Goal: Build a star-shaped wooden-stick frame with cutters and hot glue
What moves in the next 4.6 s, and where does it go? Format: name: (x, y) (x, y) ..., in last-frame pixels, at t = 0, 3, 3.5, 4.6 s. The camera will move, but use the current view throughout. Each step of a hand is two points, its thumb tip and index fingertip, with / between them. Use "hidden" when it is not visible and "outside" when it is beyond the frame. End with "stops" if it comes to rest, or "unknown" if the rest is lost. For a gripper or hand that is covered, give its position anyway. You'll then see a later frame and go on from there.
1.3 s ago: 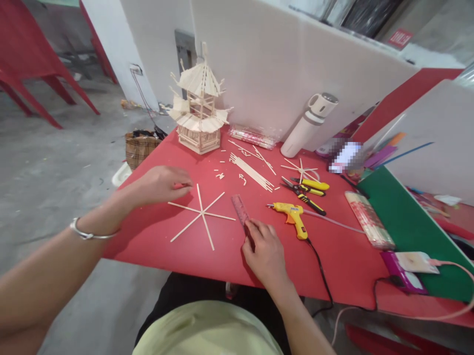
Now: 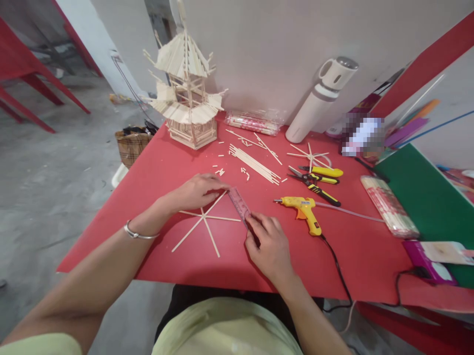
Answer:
transparent plastic ruler: (246, 215) (249, 224) (247, 220) (246, 220)
left hand: (217, 192)/(232, 189) (196, 184)/(193, 187) (224, 187)/(235, 188) (225, 190)/(234, 190)

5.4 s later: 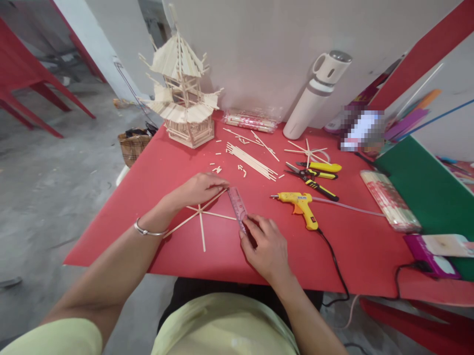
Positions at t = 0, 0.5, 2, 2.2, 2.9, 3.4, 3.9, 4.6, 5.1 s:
right hand: (245, 231)/(243, 220) (244, 231)/(244, 220) (246, 237)/(244, 225) (244, 235)/(243, 225) (242, 235)/(241, 225) (238, 237)/(241, 225) stops

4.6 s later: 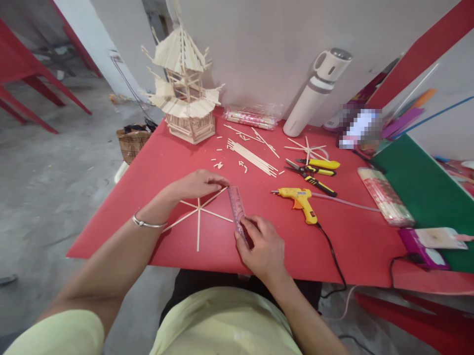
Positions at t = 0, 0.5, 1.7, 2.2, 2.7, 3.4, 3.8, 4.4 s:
transparent plastic ruler: (238, 215) (238, 215) (238, 215) (239, 216) (239, 216) (243, 213) (239, 201) (253, 241)
left hand: (219, 186)/(229, 186) (219, 186)/(229, 186) (218, 186)/(228, 186) (218, 187)/(229, 187) (218, 187)/(229, 186) (219, 187)/(228, 186) (194, 176)/(197, 175) (184, 177)/(191, 177)
right hand: (240, 232)/(241, 220) (240, 232)/(241, 220) (240, 232)/(241, 220) (240, 233)/(241, 221) (239, 233)/(241, 221) (246, 229)/(246, 218) (228, 233)/(231, 205) (222, 223)/(222, 186)

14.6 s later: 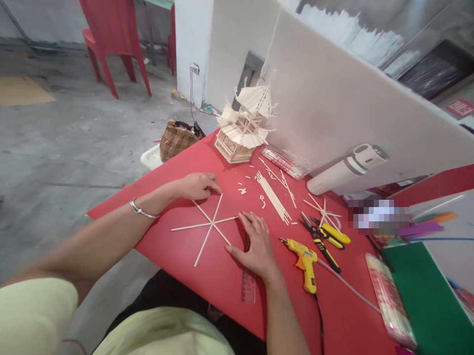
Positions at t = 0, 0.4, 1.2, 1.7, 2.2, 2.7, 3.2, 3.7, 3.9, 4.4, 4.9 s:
left hand: (205, 192)/(220, 195) (205, 192)/(220, 195) (205, 192)/(220, 195) (206, 192)/(221, 195) (207, 192)/(221, 194) (208, 192)/(216, 195) (211, 211)/(210, 208) (208, 210)/(203, 211) (206, 209)/(201, 212) (211, 234)/(215, 228) (215, 269)/(222, 230)
right hand: (228, 245)/(238, 214) (228, 245)/(239, 214) (228, 245)/(239, 214) (228, 246)/(238, 214) (228, 245)/(239, 214) (226, 246)/(240, 213) (217, 213)/(226, 218) stops

